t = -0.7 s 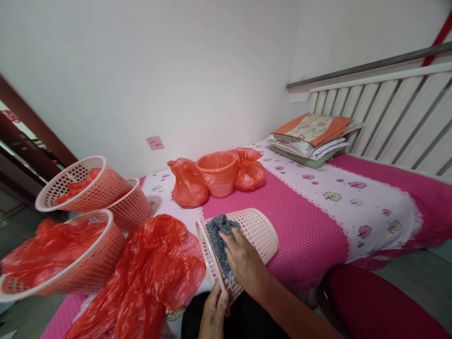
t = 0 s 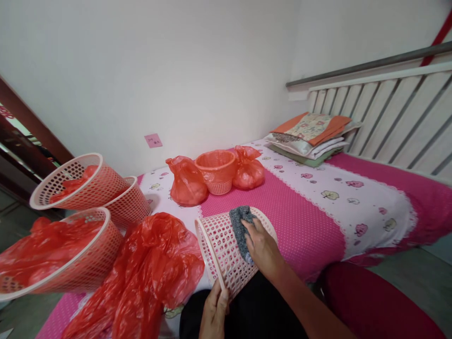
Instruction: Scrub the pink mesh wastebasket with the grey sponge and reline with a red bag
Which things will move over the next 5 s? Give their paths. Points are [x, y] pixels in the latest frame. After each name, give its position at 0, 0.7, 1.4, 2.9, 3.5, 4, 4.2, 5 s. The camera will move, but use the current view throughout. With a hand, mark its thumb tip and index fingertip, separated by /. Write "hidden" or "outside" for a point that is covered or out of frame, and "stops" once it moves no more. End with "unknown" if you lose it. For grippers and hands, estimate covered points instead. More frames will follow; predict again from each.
pale pink mesh wastebasket: [233, 249] [232, 248] [231, 242] [230, 238] [230, 241] [232, 240] [232, 240] [229, 247]
grey sponge: [242, 231] [266, 223] [271, 228] [276, 250] [242, 249] [222, 257] [218, 249] [237, 224]
left hand: [227, 290]/[226, 277] [228, 292]/[229, 279] [212, 283]/[212, 273] [211, 287]/[210, 278] [215, 292]/[212, 281] [221, 294]/[224, 283] [220, 294]/[223, 281] [220, 298]/[222, 284]
right hand: [249, 233]/[239, 219] [271, 225]/[265, 214] [274, 227]/[268, 217] [275, 242]/[272, 238] [249, 252]/[238, 239] [227, 266]/[214, 252] [222, 256]/[211, 242] [244, 226]/[234, 216]

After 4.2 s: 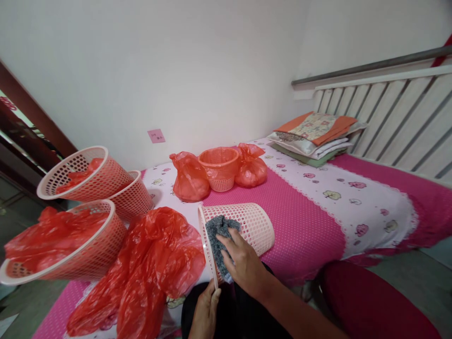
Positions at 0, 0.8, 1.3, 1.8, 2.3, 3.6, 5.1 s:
pale pink mesh wastebasket: [234, 235] [231, 242] [231, 243] [232, 244] [233, 245] [235, 230] [238, 230]
grey sponge: [222, 243] [240, 219] [259, 217] [273, 224] [273, 227] [277, 233] [236, 251]
left hand: [222, 286]/[225, 274] [222, 290]/[224, 277] [223, 296]/[224, 281] [224, 298]/[226, 279] [229, 300]/[218, 271] [223, 244]/[228, 249] [238, 258]/[238, 244]
right hand: [226, 250]/[215, 236] [247, 222]/[237, 211] [263, 220]/[257, 210] [277, 226]/[272, 216] [279, 229]/[273, 219] [279, 235]/[275, 226] [240, 258]/[231, 242]

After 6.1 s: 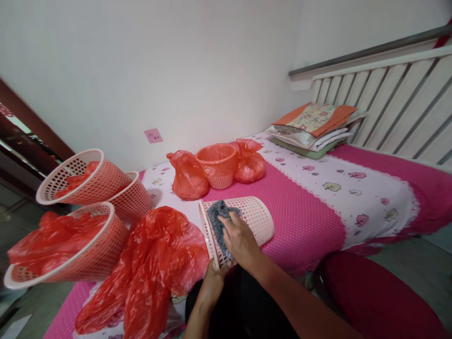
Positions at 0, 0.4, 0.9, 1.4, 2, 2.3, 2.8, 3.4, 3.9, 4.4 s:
grey sponge: [221, 224] [233, 219] [247, 217] [259, 213] [269, 214] [272, 216] [274, 218] [276, 225] [279, 240] [270, 279]
left hand: [235, 259]/[235, 245] [236, 260]/[236, 246] [237, 262]/[237, 249] [236, 262]/[237, 249] [237, 263]/[237, 250] [237, 263]/[237, 249] [238, 263]/[238, 251] [237, 263]/[237, 248] [238, 263]/[236, 250] [236, 268]/[235, 255]
right hand: [227, 228]/[216, 216] [239, 223]/[231, 212] [253, 218]/[245, 207] [264, 215]/[258, 204] [272, 215]/[268, 205] [274, 216]/[270, 207] [276, 219]/[273, 210] [278, 224]/[276, 215] [281, 237]/[277, 229] [271, 276]/[264, 264]

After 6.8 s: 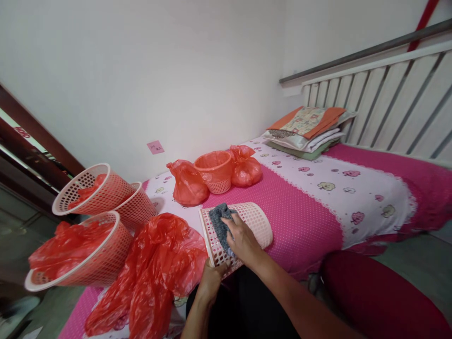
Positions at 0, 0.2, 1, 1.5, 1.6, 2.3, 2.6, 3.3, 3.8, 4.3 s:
pale pink mesh wastebasket: [236, 234] [235, 234] [232, 236] [226, 237] [227, 236] [225, 226] [226, 219] [230, 218] [233, 218] [235, 216]
grey sponge: [222, 226] [231, 223] [265, 220] [264, 221] [262, 220] [253, 208] [253, 205] [257, 191] [230, 205] [220, 219]
right hand: [231, 232]/[219, 218] [239, 228]/[228, 215] [268, 223]/[264, 211] [267, 223]/[264, 213] [266, 221]/[262, 214] [256, 208]/[250, 203] [255, 206]/[249, 203] [262, 189]/[257, 183] [231, 202]/[230, 198] [224, 226]/[213, 210]

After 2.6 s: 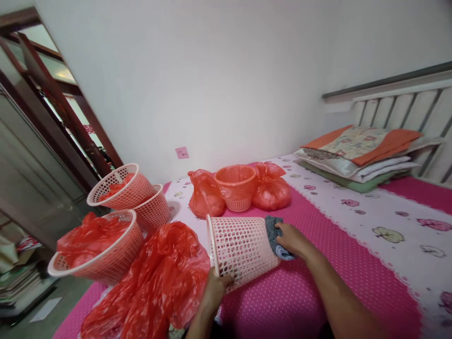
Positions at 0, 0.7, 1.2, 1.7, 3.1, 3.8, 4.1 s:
pale pink mesh wastebasket: [242, 249] [247, 250] [251, 251] stops
grey sponge: [278, 236] [285, 221] [249, 235] [235, 249] [278, 228] [291, 246] [296, 259]
left hand: [240, 272]/[236, 268] [236, 246]/[233, 243] [245, 259]/[243, 250] [252, 272]/[246, 255] [254, 276]/[251, 266] [252, 275]/[249, 264] [250, 276]/[247, 269]
right hand: [280, 238]/[273, 232] [292, 221]/[286, 211] [251, 231]/[251, 224] [238, 258]/[228, 234] [282, 230]/[279, 218] [283, 240]/[283, 240] [286, 245]/[285, 249]

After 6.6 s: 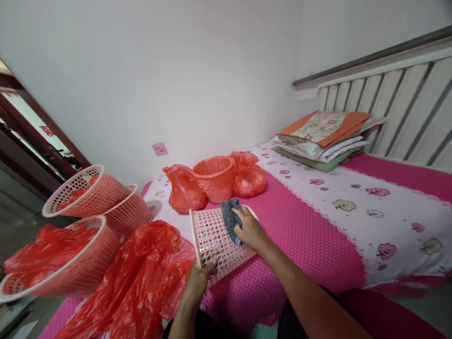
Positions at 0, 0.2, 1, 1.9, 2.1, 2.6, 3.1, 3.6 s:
grey sponge: [232, 218] [241, 215] [260, 217] [265, 219] [266, 220] [259, 200] [210, 234] [211, 238]
left hand: [221, 257]/[221, 257] [222, 256]/[221, 253] [221, 259]/[221, 253] [221, 264]/[220, 258] [220, 267]/[220, 260] [212, 241]/[210, 239] unknown
right hand: [238, 225]/[231, 209] [245, 221]/[241, 206] [264, 218]/[260, 215] unknown

